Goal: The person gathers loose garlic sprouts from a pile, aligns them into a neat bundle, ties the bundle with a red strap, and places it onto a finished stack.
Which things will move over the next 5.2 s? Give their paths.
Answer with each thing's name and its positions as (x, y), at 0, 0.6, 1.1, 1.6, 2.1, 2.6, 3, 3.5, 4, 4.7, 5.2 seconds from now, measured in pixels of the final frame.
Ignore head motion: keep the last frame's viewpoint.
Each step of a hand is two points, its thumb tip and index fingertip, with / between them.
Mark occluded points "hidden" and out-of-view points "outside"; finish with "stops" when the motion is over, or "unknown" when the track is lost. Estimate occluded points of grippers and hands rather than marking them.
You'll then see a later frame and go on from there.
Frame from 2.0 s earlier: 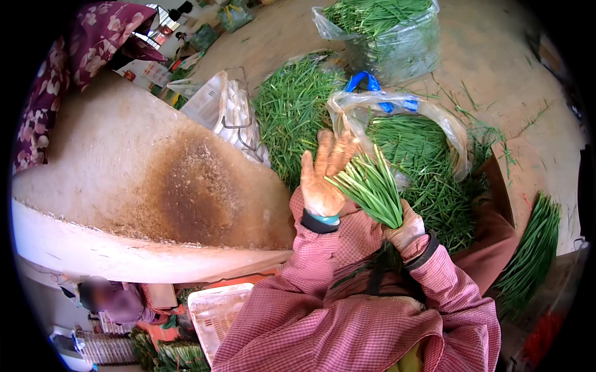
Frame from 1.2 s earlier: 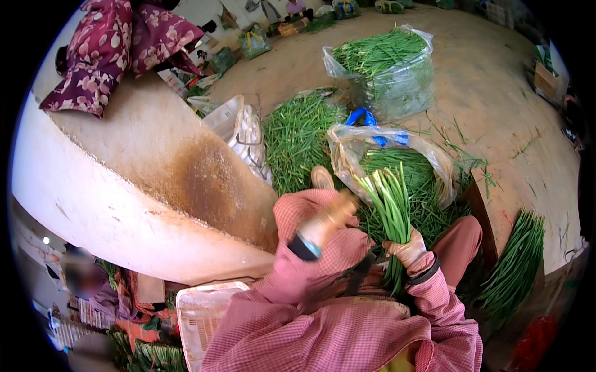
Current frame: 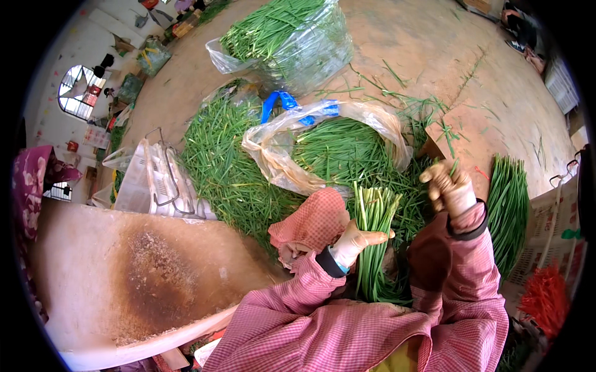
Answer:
handful of green garlic sprouts: (374, 238) (371, 251) (373, 260) (313, 181) (298, 186) (295, 197) (286, 215) (290, 217) (306, 190) (306, 211) (303, 210)
left hand: (386, 237)/(388, 214) (387, 251)/(393, 228) (380, 245)/(388, 213) (261, 132)/(262, 120) (232, 152)/(228, 142) (221, 169)/(217, 159) (207, 191)/(204, 182) (215, 193)/(214, 184) (234, 173)/(235, 170) (243, 176)/(245, 169) (241, 179)/(240, 175)
right hand: (432, 167)/(425, 178) (367, 220)/(351, 182) (363, 217)/(361, 210) (387, 233)/(387, 227) (393, 222)/(390, 219) (350, 249)/(353, 252) (397, 239)/(395, 247) (322, 244)/(329, 242) (398, 276)/(395, 280) (338, 242)/(341, 223) (361, 290)/(372, 306)

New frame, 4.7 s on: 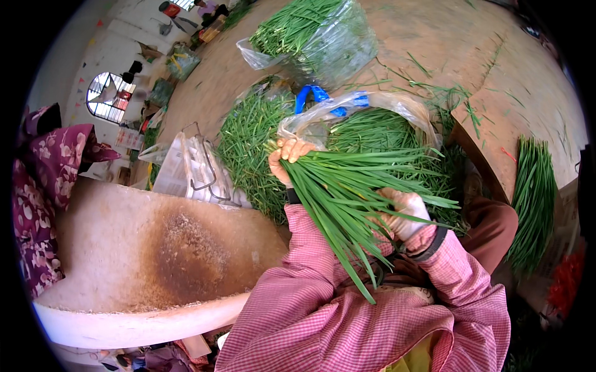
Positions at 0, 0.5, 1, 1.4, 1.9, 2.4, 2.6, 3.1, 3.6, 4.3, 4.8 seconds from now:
handful of green garlic sprouts: (337, 186) (335, 186) (341, 191) (344, 195) (340, 192) (348, 156) (389, 174) (367, 190) (384, 235) (377, 230) (382, 237)
left hand: (277, 153)/(279, 146) (275, 157)/(275, 153) (291, 156)/(292, 147) (317, 163)/(320, 154) (298, 161)/(299, 152) (340, 126)/(329, 111) (366, 169)/(370, 133) (374, 212)/(389, 194) (391, 259)/(400, 228) (384, 255)/(388, 234) (379, 279)/(393, 253)
right hand: (369, 213)/(371, 196) (391, 258)/(401, 277) (382, 217)/(386, 209) (357, 202)/(362, 205) (397, 208)/(403, 200) (366, 202)/(391, 138) (376, 212)/(375, 193) (384, 222)/(384, 205) (399, 202)/(394, 174) (408, 215)/(413, 201) (418, 214)/(418, 214)

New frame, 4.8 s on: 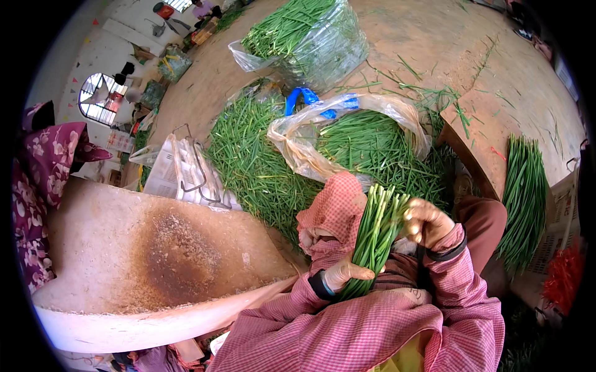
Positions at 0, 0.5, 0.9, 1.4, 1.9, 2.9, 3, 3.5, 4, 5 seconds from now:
handful of green garlic sprouts: (374, 236) (380, 238) (382, 240) (377, 242) (379, 234) (380, 228) (381, 228) (383, 233) (374, 246) (333, 165)
left hand: (372, 277)/(385, 251) (381, 275)/(385, 245) (381, 276)/(387, 247) (369, 269)/(387, 248) (373, 247)/(389, 223) (392, 242)/(396, 223) (396, 241)/(396, 225) (386, 246)/(401, 229) (394, 225)/(403, 221) (288, 117)/(287, 113)
right hand: (411, 212)/(410, 212) (403, 239)/(394, 205) (418, 211)/(416, 192) (448, 175)/(470, 153) (402, 216)/(389, 195) (451, 165)/(467, 145) (414, 201)/(419, 164) (471, 142)/(467, 138) (373, 194)/(372, 181) (387, 195)/(391, 189)

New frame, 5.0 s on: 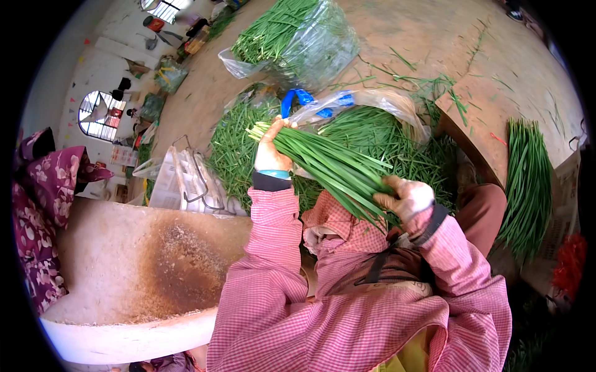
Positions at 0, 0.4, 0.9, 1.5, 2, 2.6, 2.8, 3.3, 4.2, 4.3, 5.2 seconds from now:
handful of green garlic sprouts: (328, 166) (339, 171) (337, 171) (290, 148) (357, 209) (358, 210) (357, 211) (355, 212) (358, 215) (358, 213) (348, 205)
left hand: (279, 122)/(278, 118) (280, 136)/(281, 137) (283, 137)/(286, 138) (252, 136)/(244, 131) (383, 265)/(387, 261) (385, 267)/(389, 264) (385, 267)/(389, 265) (387, 269)/(387, 267) (389, 270)/(389, 266) (388, 270)/(389, 266) (379, 251)/(384, 248)
right hand: (383, 192)/(388, 186) (398, 198)/(396, 191) (375, 192)/(377, 186) (419, 193)/(431, 171) (411, 197)/(412, 191) (367, 161)/(367, 153) (362, 164)/(364, 158) (363, 161)/(364, 157) (352, 125)/(332, 109) (346, 131)/(314, 114) (389, 99)/(394, 82)

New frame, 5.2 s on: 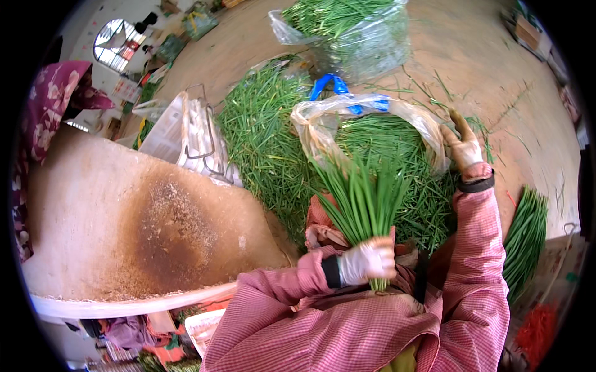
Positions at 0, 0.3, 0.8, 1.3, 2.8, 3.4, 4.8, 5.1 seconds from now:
handful of green garlic sprouts: (368, 214) (315, 134) (390, 149) (401, 163) (347, 131) (541, 205) (508, 223) (503, 229)
large bundle of aligned garlic sprouts: (526, 237) (526, 237) (526, 237) (526, 237) (526, 237) (526, 237) (513, 232) (517, 236)
left hand: (386, 268)/(391, 267) (277, 104)/(265, 81) (331, 95)/(320, 67) (353, 102)/(340, 70) (335, 95)/(321, 67) (546, 204)/(544, 177) (521, 229)/(508, 194) (504, 199)/(491, 196)
right hand: (441, 127)/(448, 112) (504, 182)/(503, 174) (509, 217)/(509, 209) (495, 207)/(496, 198) (428, 241)/(444, 213) (529, 228)/(539, 221) (522, 225)/(517, 230) (532, 237)/(529, 239)

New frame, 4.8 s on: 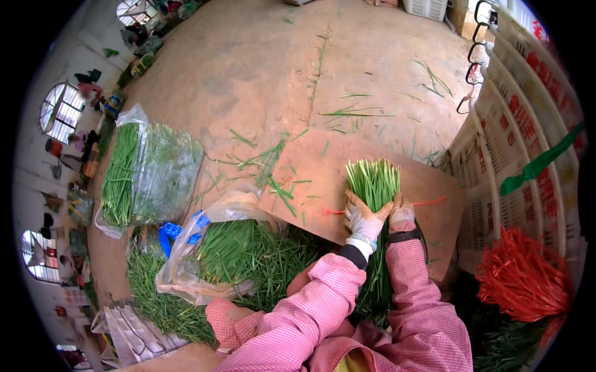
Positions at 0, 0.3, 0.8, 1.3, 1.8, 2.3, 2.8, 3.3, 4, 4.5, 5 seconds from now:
large bundle of aligned garlic sprouts: (376, 228) (381, 229) (381, 229) (381, 229) (385, 228) (384, 233) (389, 234) (386, 237) (382, 235) stops
red tying strap: (337, 212) (337, 212) (339, 211) (418, 200) (376, 193) (363, 189) (359, 197) (358, 195) (378, 201) (373, 198) (373, 198)
single garlic sprout: hidden hidden hidden hidden hidden (400, 181) (400, 181) (400, 181) (406, 185) (439, 193) (400, 297)
left hand: (390, 205)/(345, 192) (344, 201)/(336, 205) (341, 214)/(339, 212) (335, 200)/(336, 199) (354, 199)/(350, 198) (353, 195)/(352, 195) (362, 196)/(360, 195) (364, 201)/(361, 198) (358, 198)/(360, 194) (351, 197)/(348, 192) (356, 197)/(351, 193)
right hand: (395, 192)/(398, 195) (418, 189)/(419, 188) (432, 192)/(433, 197) (434, 190)/(432, 192) (384, 197)/(384, 195) (371, 198)/(374, 198) (368, 199)/(367, 195) (366, 197)/(371, 197) (413, 174)/(410, 180) (476, 175)/(465, 172) (416, 283)/(423, 275)

